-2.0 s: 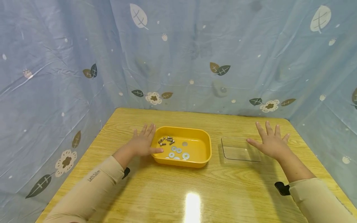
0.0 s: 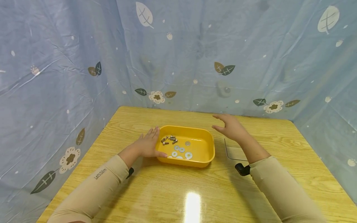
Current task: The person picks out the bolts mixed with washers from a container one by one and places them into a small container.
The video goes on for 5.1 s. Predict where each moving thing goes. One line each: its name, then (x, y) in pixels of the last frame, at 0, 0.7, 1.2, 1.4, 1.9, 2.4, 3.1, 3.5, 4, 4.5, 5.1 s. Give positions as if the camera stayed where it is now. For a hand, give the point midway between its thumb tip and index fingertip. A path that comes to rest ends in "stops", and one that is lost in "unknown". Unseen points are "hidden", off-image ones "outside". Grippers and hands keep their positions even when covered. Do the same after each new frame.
right hand: (214, 121) (196, 120) (185, 119) (182, 120) (178, 128) (178, 135) (178, 140) (179, 143) (180, 146) stops

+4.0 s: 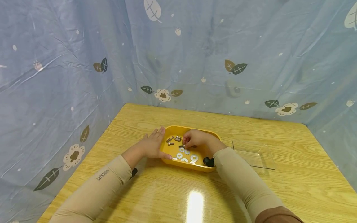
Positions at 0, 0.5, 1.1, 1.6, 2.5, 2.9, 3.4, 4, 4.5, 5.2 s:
short silver bolt: (182, 146) (182, 147) (183, 145) (183, 138) (196, 125) (206, 122) (226, 126) (237, 136) (239, 141) (237, 143)
right hand: (185, 148) (182, 148) (184, 147) (183, 139) (197, 127) (208, 125) (228, 129) (240, 138) (241, 143) (241, 146)

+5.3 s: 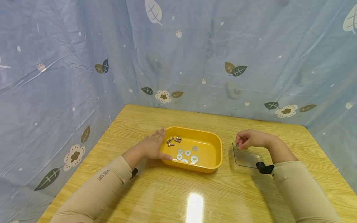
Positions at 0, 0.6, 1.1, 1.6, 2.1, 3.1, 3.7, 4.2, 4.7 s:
short silver bolt: (238, 146) hidden hidden (259, 164) stops
right hand: (240, 148) (240, 146) (238, 141) (223, 130) (203, 125) (181, 140) (180, 143) (181, 143) (184, 145)

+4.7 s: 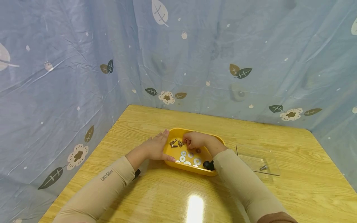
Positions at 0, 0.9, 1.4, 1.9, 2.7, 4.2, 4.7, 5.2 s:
short silver bolt: (185, 142) (189, 142) (191, 143) (193, 144) (192, 145) (192, 141) (203, 132) (220, 129)
right hand: (187, 147) (191, 147) (192, 147) (195, 147) (192, 149) (193, 143) (205, 135) (221, 131)

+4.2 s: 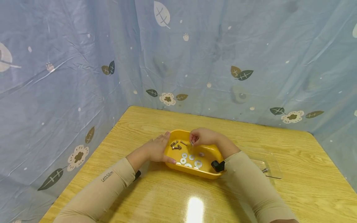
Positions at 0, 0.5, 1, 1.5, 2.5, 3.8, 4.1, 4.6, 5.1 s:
short silver bolt: (192, 142) (204, 134) (221, 131) (238, 138) (245, 150) (241, 166) (241, 166) hidden hidden
right hand: (193, 145) (206, 137) (222, 133) (240, 141) (247, 151) (235, 137) (223, 131) (200, 133) (187, 142)

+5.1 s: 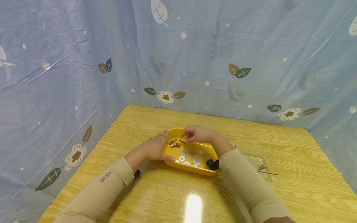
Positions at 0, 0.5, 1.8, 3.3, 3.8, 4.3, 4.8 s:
right hand: (185, 140) (184, 143) (187, 149) (185, 149) (185, 149) (185, 146) (188, 140)

